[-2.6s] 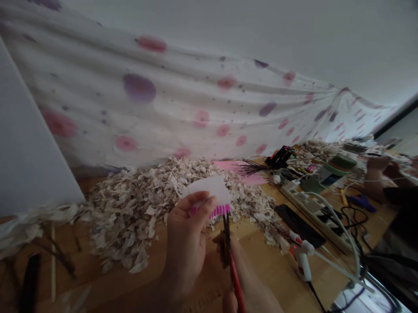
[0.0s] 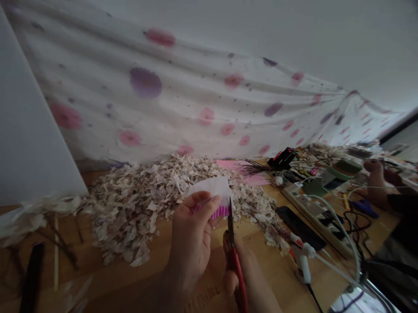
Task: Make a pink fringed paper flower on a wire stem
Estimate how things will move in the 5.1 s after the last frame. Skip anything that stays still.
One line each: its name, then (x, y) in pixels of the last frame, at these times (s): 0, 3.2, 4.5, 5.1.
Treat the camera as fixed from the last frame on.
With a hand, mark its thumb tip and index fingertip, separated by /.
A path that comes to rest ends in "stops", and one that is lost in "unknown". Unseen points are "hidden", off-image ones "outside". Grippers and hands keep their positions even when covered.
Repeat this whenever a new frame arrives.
scissors with red and yellow handles: (233, 243) (238, 277) (238, 277) (230, 261)
white paper piece: (212, 193) (262, 249) (206, 273) (171, 265)
left hand: (222, 196)/(208, 195) (238, 242)/(260, 233) (207, 270)/(204, 280) (172, 256)/(158, 239)
right hand: (226, 236)/(212, 255) (311, 284)/(290, 236) (222, 255)/(215, 250) (235, 267)/(234, 267)

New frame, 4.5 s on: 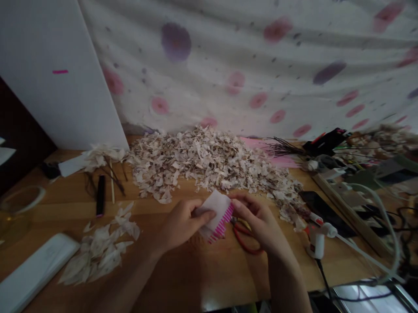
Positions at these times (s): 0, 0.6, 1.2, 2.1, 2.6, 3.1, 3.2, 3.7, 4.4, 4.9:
scissors with red and yellow handles: (243, 230) (239, 222) (263, 234) (238, 239) (224, 242) (223, 238) (223, 238) (224, 242) (226, 235) (223, 233)
white paper piece: (215, 213) (188, 205) (188, 191) (195, 185) (201, 188) (197, 186) (197, 186) (201, 191) stops
left hand: (217, 212)/(213, 219) (189, 198)/(179, 187) (184, 187)/(185, 179) (189, 181)/(190, 170) (194, 186)/(197, 174) (190, 185)/(190, 169) (189, 185)/(189, 170) (192, 187)/(193, 172) (195, 188)/(197, 173) (195, 187)/(198, 174)
right hand: (231, 200)/(226, 201) (243, 227)/(242, 228) (249, 226)/(240, 239) unknown

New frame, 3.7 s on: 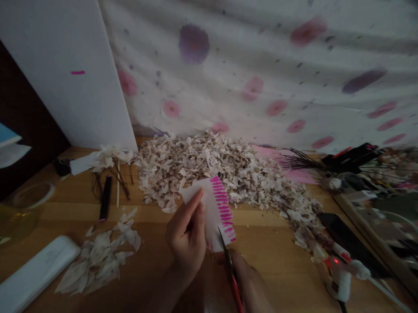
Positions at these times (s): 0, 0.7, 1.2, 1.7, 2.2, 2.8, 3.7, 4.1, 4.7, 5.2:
scissors with red and yellow handles: (230, 265) (233, 260) (230, 256) (232, 264) (232, 263) (233, 256) (234, 249) stops
left hand: (200, 205)/(202, 190) (203, 207)/(207, 191) (203, 206)/(208, 192) (208, 213)/(215, 199) (207, 213)/(212, 198) (208, 214)/(213, 206) (214, 217)/(211, 204) (212, 211)/(212, 211) (214, 216)/(213, 218) (211, 216)/(212, 216)
right hand: (221, 287)/(218, 264) (216, 290)/(220, 263) (211, 283)/(221, 270) (211, 294)/(219, 261) (209, 282)/(218, 266) (217, 294)/(225, 265) (215, 265)/(223, 261) (214, 271)/(229, 266) (213, 284)/(230, 261) (217, 273)/(231, 267)

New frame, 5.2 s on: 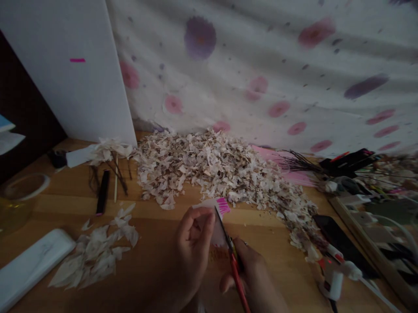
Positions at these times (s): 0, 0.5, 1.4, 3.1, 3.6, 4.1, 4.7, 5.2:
scissors with red and yellow handles: (231, 248) (230, 250) (236, 249) (241, 255) (236, 273) (274, 249) (268, 246) (273, 252)
white paper piece: (210, 217) (213, 221) (215, 219) (194, 232) (158, 224) (105, 197) (120, 195) (120, 195)
pink fringed paper strip: hidden hidden hidden (223, 221) (214, 233) (214, 233) (214, 235) (239, 245)
left hand: (212, 214)/(212, 214) (213, 215)/(210, 221) (209, 221)/(220, 222) (196, 217)/(200, 211) (155, 192)/(158, 191) (125, 195)/(127, 183) (210, 227)/(211, 229) (240, 227)/(237, 230)
right hand: (215, 271)/(228, 264) (218, 290)/(232, 262) (225, 278)/(236, 259) (229, 275)/(238, 272) (242, 298)/(243, 294) (276, 260)/(277, 265) (271, 259)/(272, 253) (247, 253)/(250, 232)

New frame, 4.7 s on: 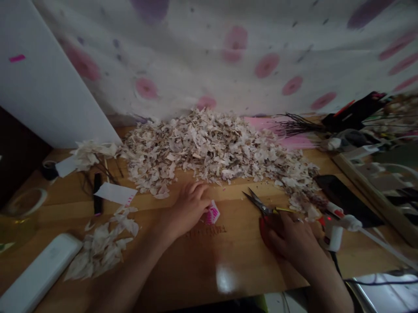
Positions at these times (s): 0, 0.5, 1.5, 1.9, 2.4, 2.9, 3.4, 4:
pink fringed paper strip: (212, 214) (226, 220) (190, 235) (199, 233) (194, 236) (198, 237) stops
left hand: (206, 208)/(208, 208) (225, 203)/(223, 206) (179, 250)/(178, 235) (170, 242)/(178, 236) (182, 253)/(188, 243) (178, 253)/(183, 240) (172, 247)/(180, 237) (173, 249)/(178, 240)
right hand: (271, 225)/(273, 220) (241, 225)/(241, 205) (210, 242)/(203, 231) (225, 250)/(218, 241) (205, 223)/(207, 229) (219, 204)/(225, 213) (232, 205)/(237, 210) (275, 240)/(268, 227)

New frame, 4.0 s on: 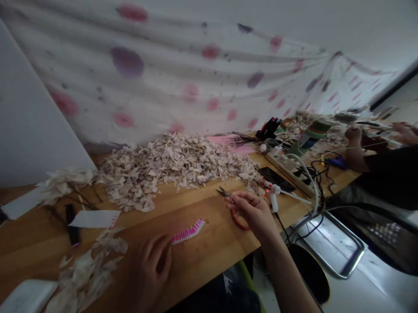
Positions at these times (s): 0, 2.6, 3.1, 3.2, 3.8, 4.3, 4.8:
bundle of dark twig-like stems: (247, 139) (245, 129) (253, 108) (248, 112) (224, 176) (216, 185) (206, 187)
right hand: (231, 196)/(230, 197) (246, 133)/(248, 130) (241, 113)/(243, 112) (237, 114)/(238, 116) (223, 166)/(222, 172) (218, 188)/(205, 180) (204, 196)/(199, 187)

